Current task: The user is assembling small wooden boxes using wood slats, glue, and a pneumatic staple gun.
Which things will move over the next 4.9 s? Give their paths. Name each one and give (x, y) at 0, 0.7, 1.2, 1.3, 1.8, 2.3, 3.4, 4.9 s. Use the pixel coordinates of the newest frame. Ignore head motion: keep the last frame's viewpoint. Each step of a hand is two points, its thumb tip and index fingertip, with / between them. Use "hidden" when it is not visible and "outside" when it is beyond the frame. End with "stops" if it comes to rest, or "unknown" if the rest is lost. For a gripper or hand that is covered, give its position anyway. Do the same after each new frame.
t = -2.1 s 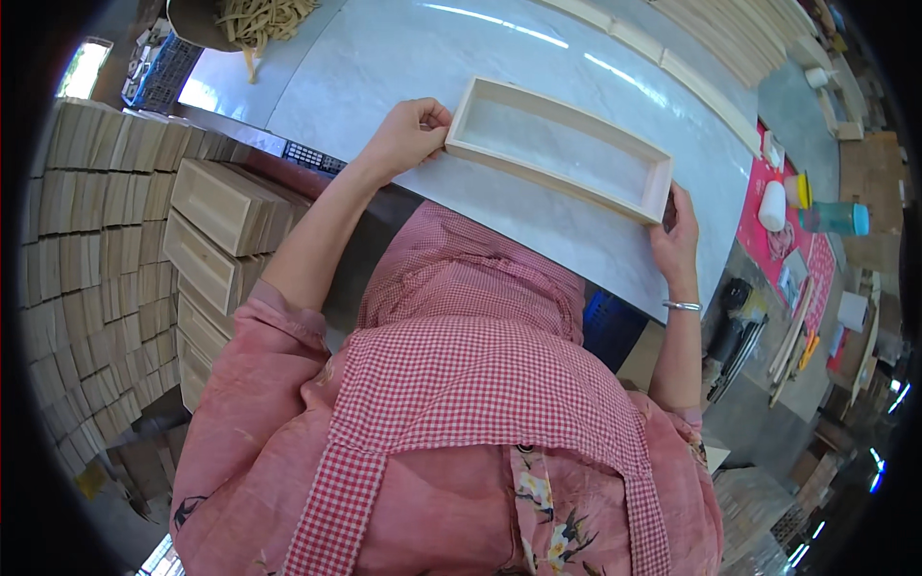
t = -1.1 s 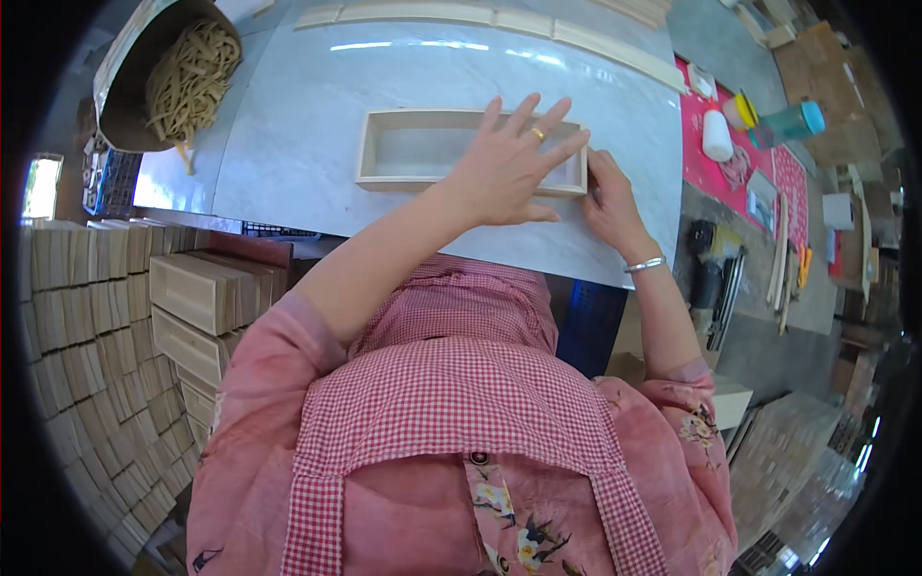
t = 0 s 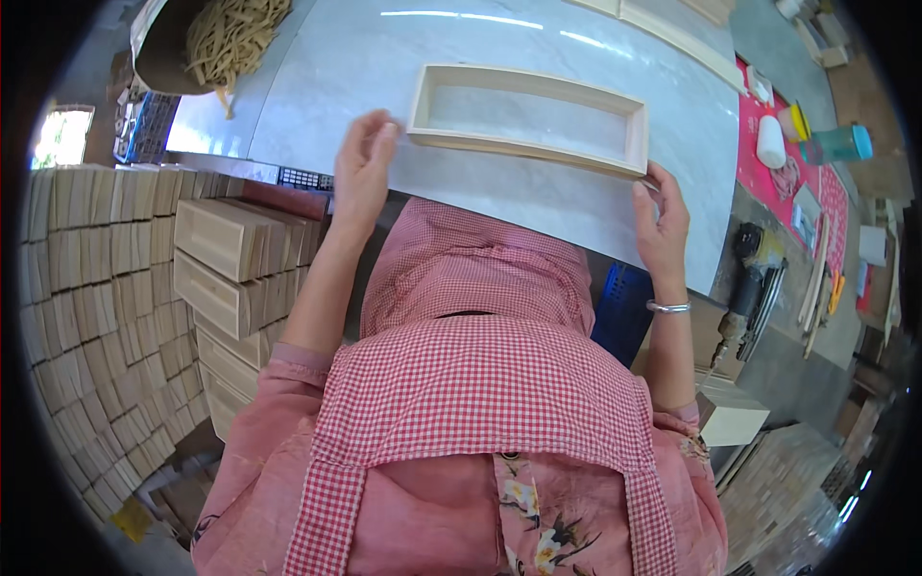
rectangular wooden box frame: (529, 118) (551, 124) (539, 135) (536, 132) stops
white glue bottle with red nozzle: (771, 141) (771, 141) (771, 141) (771, 141) (771, 134) (787, 139) (507, 132) (667, 146)
left hand: (383, 131)/(378, 108) (407, 103)/(411, 86) (424, 85)/(430, 101) (424, 78)/(431, 93) (390, 182)/(396, 140) (363, 214)/(353, 178) (444, 154)/(433, 127) (437, 158)/(428, 130)
right hand: (647, 186)/(653, 159) (679, 153)/(682, 149) (668, 128)/(664, 161) (668, 121)/(663, 154) (752, 129)/(767, 126) (782, 142)/(798, 157) (523, 153)/(557, 99) (662, 160)/(704, 135)

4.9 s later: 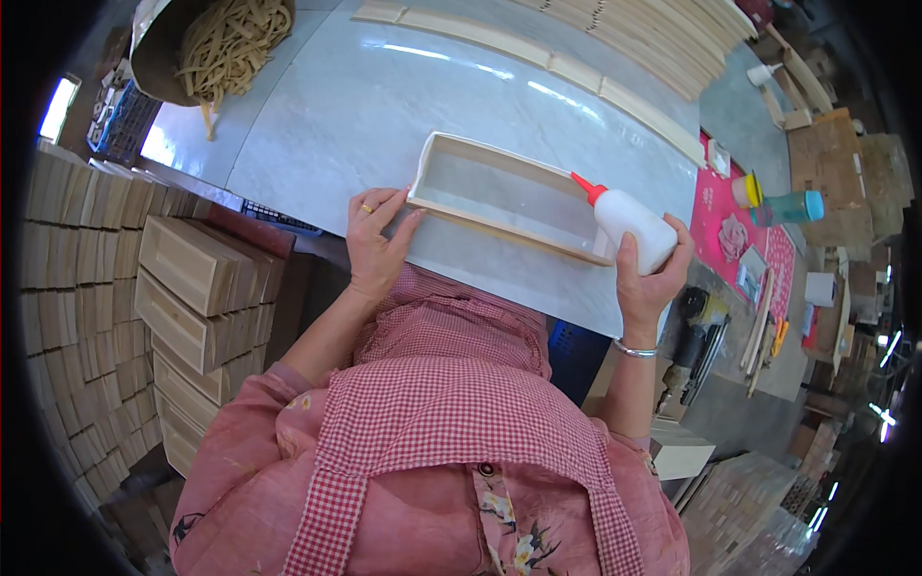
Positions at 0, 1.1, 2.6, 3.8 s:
white glue bottle with red nozzle: (632, 229) (664, 305) (578, 283) (689, 293)
left hand: (417, 217)/(413, 189) (415, 211)/(409, 185) (417, 213)/(413, 187) (392, 211)/(397, 190)
right hand: (625, 238)/(665, 217) (656, 312)/(695, 298) (572, 293)/(617, 265) (688, 301)/(711, 300)

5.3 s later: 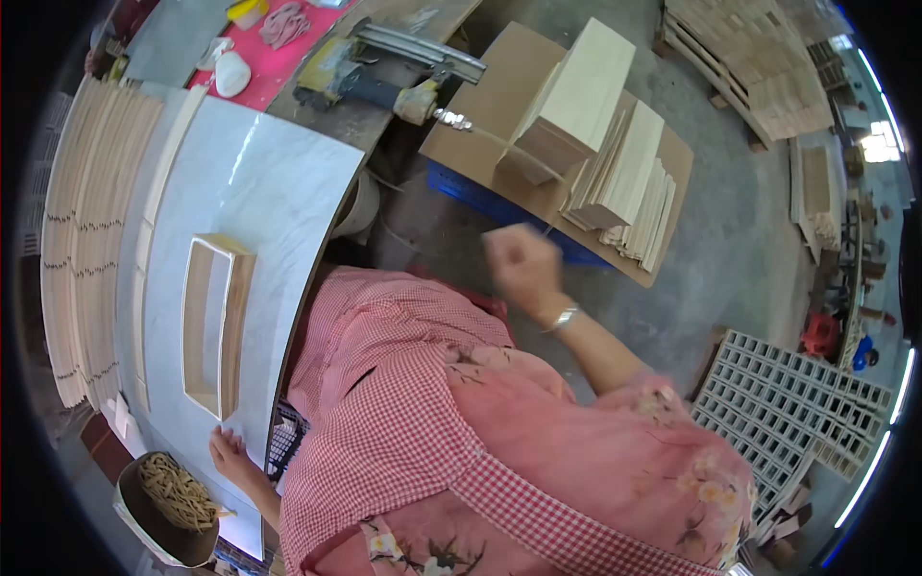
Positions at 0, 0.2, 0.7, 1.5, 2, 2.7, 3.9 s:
wide thin wooden panel: (632, 161) (650, 152) (649, 143) (180, 413) (187, 374) (202, 349) (214, 344)
left hand: (214, 434)/(218, 426) (214, 451)/(218, 440) (234, 454)/(235, 443) (201, 455)/(203, 426) (200, 427)/(201, 410) (237, 407)/(232, 403) (238, 415)/(235, 413)
right hand: (491, 241)/(493, 244) (625, 177)/(653, 187) (625, 163)/(655, 173) (223, 315)/(208, 331) (226, 272)/(180, 276) (232, 267)/(187, 274) (252, 289)/(212, 288)

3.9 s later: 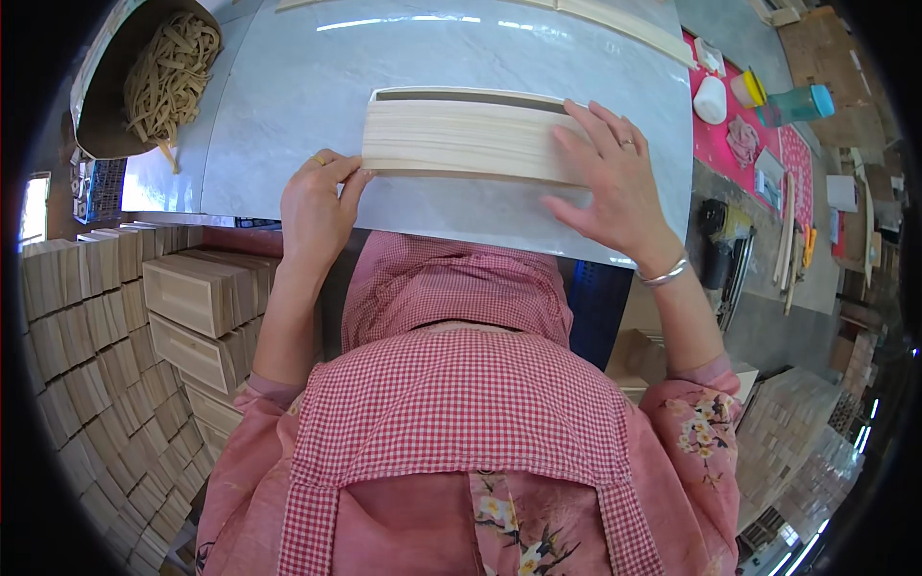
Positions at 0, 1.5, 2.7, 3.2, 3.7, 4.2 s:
narrow wooden slat: (784, 228) (784, 228) (800, 194) (506, 60) (517, 95) (499, 73)
left hand: (365, 174)/(360, 163) (318, 182)/(320, 175) (349, 95)/(360, 94) (523, 108)/(529, 81) (436, 147)/(458, 148) (359, 73)/(371, 64)
right hand: (557, 186)/(556, 137) (685, 189)/(692, 178) (790, 281)/(786, 269) (569, 206)/(573, 165) (655, 67)/(647, 44) (634, 102)/(630, 98)

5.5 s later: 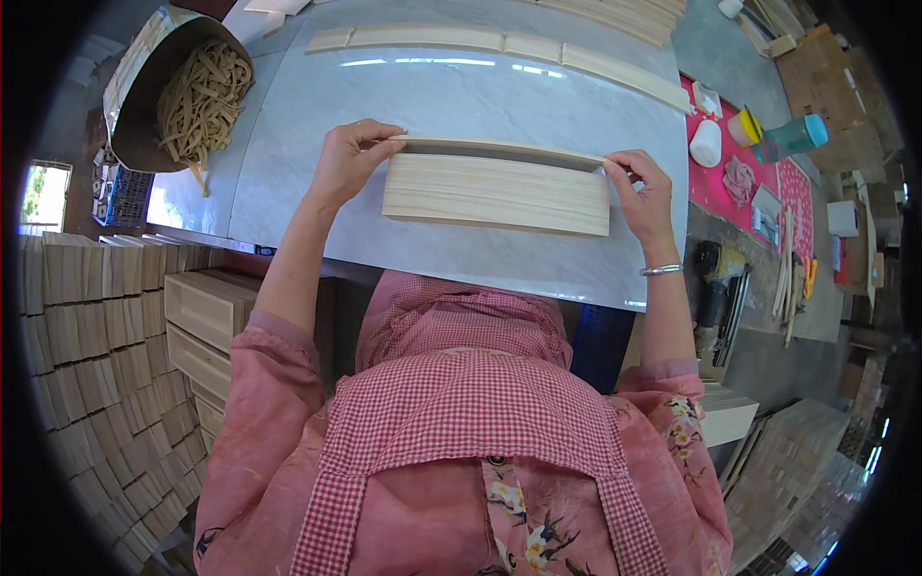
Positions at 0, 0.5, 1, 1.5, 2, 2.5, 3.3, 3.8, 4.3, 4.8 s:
left hand: (396, 144)/(402, 134) (397, 132)/(401, 132) (395, 136)/(399, 141) (392, 144)/(394, 148) (380, 161)/(382, 157) (380, 163)/(382, 161) (555, 237)/(559, 189) (550, 237)/(553, 193) (541, 233)/(569, 172) (537, 232)/(573, 170)
right hand: (611, 166)/(606, 163) (610, 158)/(606, 158) (612, 156)/(607, 158) (610, 164)/(606, 163) (614, 186)/(610, 181) (604, 192)/(605, 184) (591, 196)/(596, 187) (591, 197)/(598, 185) (573, 207)/(600, 177) (569, 253)/(593, 217)

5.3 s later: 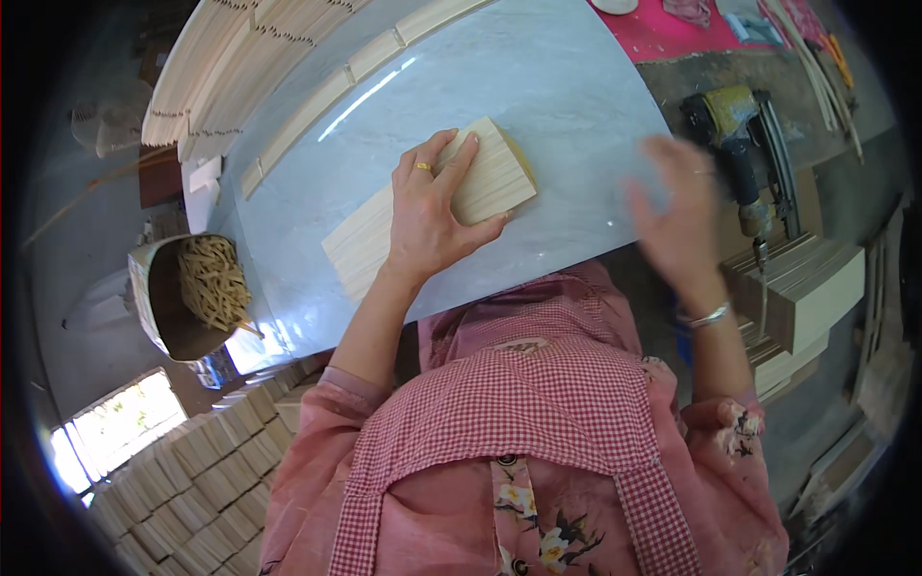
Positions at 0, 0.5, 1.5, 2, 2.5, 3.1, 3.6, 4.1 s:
wide thin wooden panel: (429, 217) (433, 216) (435, 219) (444, 211) (452, 205) (453, 206) (454, 211) (454, 218)
yellow and black pneumatic staple gun: (736, 148) (736, 148) (740, 137) (738, 151) (603, 234) (582, 201) (565, 185) (556, 184)
left hand: (498, 216)/(476, 140) (507, 204)/(485, 134) (512, 201)/(479, 129) (523, 188)/(479, 120) (530, 189)/(480, 121) (530, 191)/(481, 120) (527, 192)/(480, 123) (524, 189)/(472, 127)
right hand: (636, 188)/(641, 156) (558, 197)/(554, 188) (734, 150)/(759, 123) (731, 163)/(751, 170) (621, 246)/(634, 239) (600, 225)/(617, 212) (586, 202)/(603, 192) (578, 199)/(599, 189)

